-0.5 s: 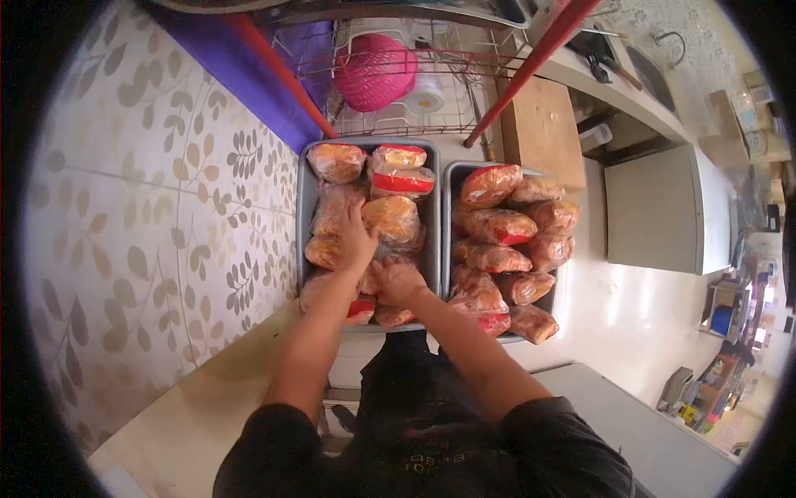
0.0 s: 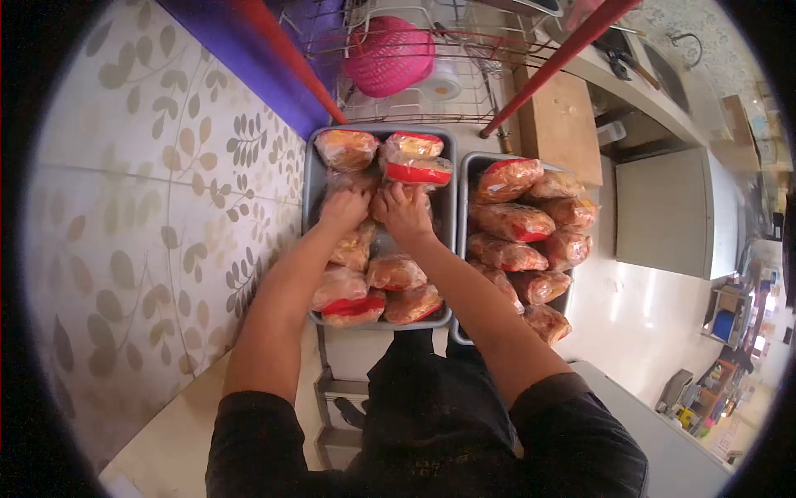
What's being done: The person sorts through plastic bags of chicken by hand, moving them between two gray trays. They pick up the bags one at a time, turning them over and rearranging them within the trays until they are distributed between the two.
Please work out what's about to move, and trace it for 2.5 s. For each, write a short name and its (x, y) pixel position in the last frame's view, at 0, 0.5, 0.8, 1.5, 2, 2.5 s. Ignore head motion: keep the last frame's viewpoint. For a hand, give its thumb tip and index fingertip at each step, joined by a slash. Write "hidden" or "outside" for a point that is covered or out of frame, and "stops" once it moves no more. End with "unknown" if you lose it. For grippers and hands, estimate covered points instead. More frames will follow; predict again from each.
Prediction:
bag of yellowish chicken: (391, 204) (397, 221) (382, 207) (395, 212) stops
bag of orange-tan chicken: (353, 247) (353, 247) (363, 245) (376, 250) (437, 288) (520, 339)
left hand: (358, 208)/(360, 193) (344, 175)/(351, 159) (355, 215)/(357, 202) (364, 208)/(370, 201) (316, 248)/(313, 244) (435, 267)/(429, 246)
right hand: (382, 215)/(386, 196) (409, 206)/(409, 196) (414, 224)/(413, 204) (431, 296)/(436, 277) (399, 303)/(409, 238) (562, 314)/(573, 294)

